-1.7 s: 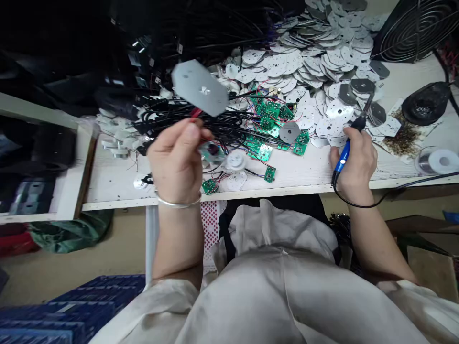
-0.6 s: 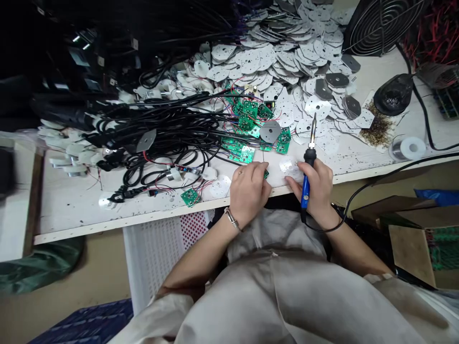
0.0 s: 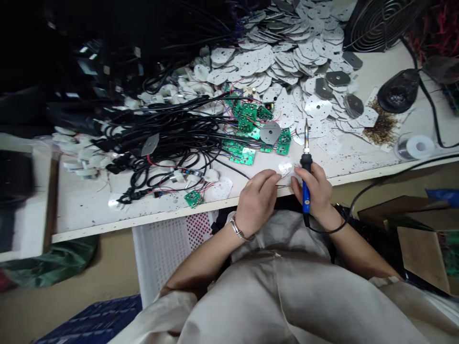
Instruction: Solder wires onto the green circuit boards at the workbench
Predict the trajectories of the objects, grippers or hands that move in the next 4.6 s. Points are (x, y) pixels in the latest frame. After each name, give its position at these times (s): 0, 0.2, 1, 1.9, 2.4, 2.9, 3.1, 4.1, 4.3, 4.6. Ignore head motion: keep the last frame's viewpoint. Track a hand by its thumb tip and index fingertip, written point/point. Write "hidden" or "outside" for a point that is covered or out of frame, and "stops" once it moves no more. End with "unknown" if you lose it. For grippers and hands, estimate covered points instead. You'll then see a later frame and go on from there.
blue-handled soldering iron: (306, 180) (306, 182) (325, 187) (334, 195) (336, 194) (390, 180) (407, 168) (405, 171) (329, 189) (307, 193)
left hand: (276, 185)/(282, 177) (279, 186)/(281, 186) (275, 173)/(277, 176) (274, 174)/(277, 178) (275, 173)/(275, 177) (276, 177)/(275, 176) (272, 183)/(279, 175) (277, 177)/(277, 175) (277, 176)/(278, 177) (275, 173)/(277, 176)
right hand: (296, 179)/(294, 170) (295, 180)/(293, 172) (318, 195)/(319, 172) (322, 186)/(311, 184) (326, 182)/(314, 182) (398, 167)/(376, 164) (410, 147)/(400, 144) (406, 157)/(403, 149) (315, 187)/(320, 173) (294, 188)/(293, 175)

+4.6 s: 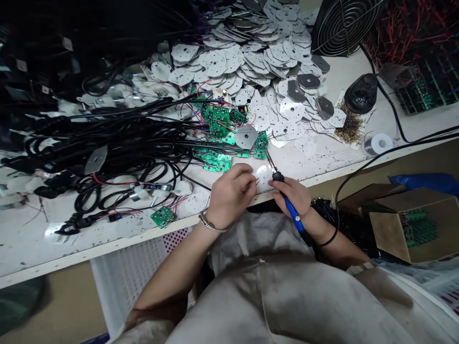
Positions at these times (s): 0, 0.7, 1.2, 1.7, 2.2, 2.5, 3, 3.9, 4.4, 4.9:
blue-handled soldering iron: (287, 199) (316, 199) (316, 198) (315, 196) (291, 202) (295, 201) (292, 200) stops
small white wired component: hidden hidden hidden hidden hidden hidden hidden (1, 204) (168, 191) hidden
left hand: (254, 180)/(257, 182) (255, 182)/(257, 183) (256, 183)/(257, 184) (254, 182)/(255, 184) (227, 187)/(227, 182) outside/(11, 206) (51, 180)/(42, 178) (9, 192)/(9, 191) (164, 192)/(170, 183) (227, 184)/(226, 182)
right hand: (274, 194)/(272, 182) (304, 189)/(291, 189) (305, 187)/(293, 189) (301, 190)/(295, 179) (281, 195)/(282, 185) (283, 192)/(284, 186) (282, 193)/(283, 185) (280, 193)/(279, 187) (279, 192)/(275, 185) (276, 192)/(275, 182)

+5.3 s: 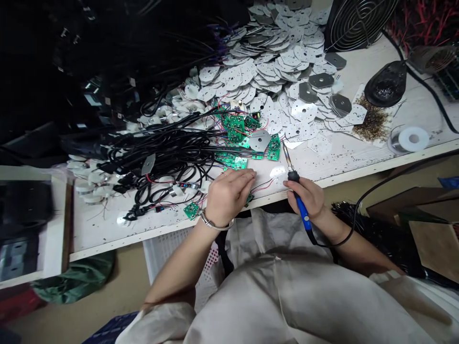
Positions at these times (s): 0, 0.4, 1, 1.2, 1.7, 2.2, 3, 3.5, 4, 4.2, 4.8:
blue-handled soldering iron: (298, 199) (299, 199) (301, 197) (305, 198) (333, 203) (330, 202) (335, 202) (305, 201) (339, 201) stops
left hand: (255, 180)/(257, 177) (265, 176)/(267, 177) (272, 186)/(274, 189) (271, 186)/(273, 189) (271, 187)/(273, 190) (269, 187)/(272, 191) (271, 187)/(272, 191) stops
right hand: (290, 190)/(287, 183) (289, 190)/(287, 181) (290, 190)/(288, 179) (294, 194)/(291, 183) (322, 194)/(311, 190) (317, 195)/(306, 192) (324, 194)/(314, 190) (291, 198)/(289, 184) (327, 192)/(315, 191) stops

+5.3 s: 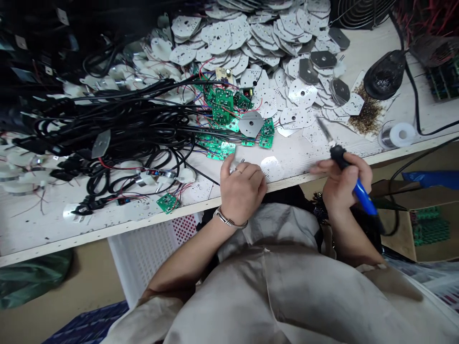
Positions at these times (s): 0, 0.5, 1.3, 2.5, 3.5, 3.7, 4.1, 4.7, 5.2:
blue-handled soldering iron: (351, 177) (327, 146) (301, 177) hidden (349, 180) (387, 163) (389, 147) (396, 152) (317, 188)
white hexagonal plate: (270, 167) (249, 175) hidden hidden (182, 191) stops
white hexagonal plate: hidden (316, 140) (274, 168) hidden (264, 165) stops
small white wired component: (236, 165) (200, 183) (182, 177) stops
left hand: (262, 176)/(263, 181) (225, 193)/(234, 189) (243, 164)/(232, 148) (258, 178)/(262, 174) (254, 172)/(255, 174) (255, 170)/(255, 173) (255, 170)/(255, 170) (255, 170)/(256, 171) (252, 169)/(254, 174)
right hand: (348, 169)/(342, 158) (312, 147)/(320, 126) (283, 177)/(289, 165) unknown

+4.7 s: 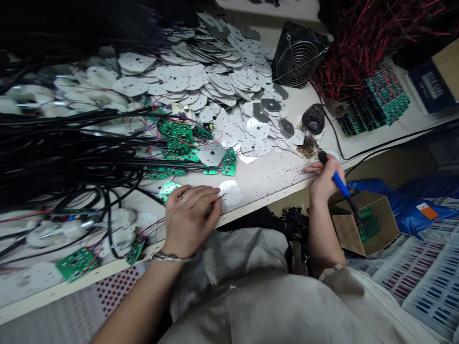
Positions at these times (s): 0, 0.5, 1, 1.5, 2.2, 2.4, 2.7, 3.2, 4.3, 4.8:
blue-handled soldering iron: (334, 174) (281, 210) (278, 212) (285, 210) (279, 211) (276, 211) (277, 211) (282, 217) (257, 221) (250, 218)
left hand: (221, 199)/(223, 199) (218, 198)/(221, 204) (217, 199)/(220, 206) (219, 199)/(221, 204) (220, 200)/(222, 205) (220, 200)/(221, 205) (220, 199)/(221, 205) (219, 199)/(221, 206) outside unknown
right hand: (335, 159)/(327, 157) (271, 200)/(260, 204) (265, 203)/(256, 205) (277, 200)/(265, 202) (266, 202)/(259, 203) (263, 204)/(255, 204) (266, 202)/(257, 205) (272, 216)/(266, 201) (247, 210)/(242, 206) (242, 211)/(238, 205)

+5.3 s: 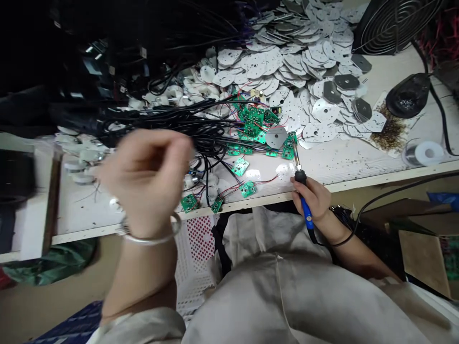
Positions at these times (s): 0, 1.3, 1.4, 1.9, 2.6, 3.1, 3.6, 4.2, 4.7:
blue-handled soldering iron: (304, 199) (338, 206) (337, 206) (338, 205) (338, 205) (335, 204) (326, 194) (312, 196) (312, 195)
left hand: (210, 155)/(210, 157) (280, 178)/(279, 179) (280, 178)/(280, 179) (279, 178)/(281, 179) (280, 177)/(281, 177) (279, 177)/(281, 177) (279, 178)/(281, 178) (291, 161)/(290, 162) (278, 180)/(276, 178)
right hand: (292, 192)/(290, 184) (326, 198)/(315, 195) (325, 198)/(315, 195) (326, 197)/(316, 194) (325, 196)/(314, 194) (321, 196)/(311, 194) (313, 195)/(315, 182) (300, 190)/(303, 177) (299, 190)/(301, 177)

